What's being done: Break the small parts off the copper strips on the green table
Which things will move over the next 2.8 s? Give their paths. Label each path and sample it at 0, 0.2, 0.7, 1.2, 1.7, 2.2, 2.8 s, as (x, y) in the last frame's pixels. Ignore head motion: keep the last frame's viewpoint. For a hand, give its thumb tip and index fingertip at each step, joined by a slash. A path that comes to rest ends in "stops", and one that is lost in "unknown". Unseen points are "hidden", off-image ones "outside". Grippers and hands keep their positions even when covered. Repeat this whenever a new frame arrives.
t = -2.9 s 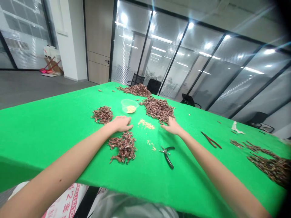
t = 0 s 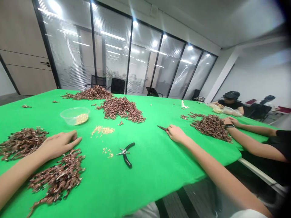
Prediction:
red-handled pliers: (167, 131) (176, 136) stops
right hand: (167, 134)/(168, 130) (173, 136)/(173, 133) (125, 120)/(126, 111) (105, 123)/(106, 114) (124, 117)/(123, 113) (107, 123)/(109, 115) (121, 116)/(122, 112)

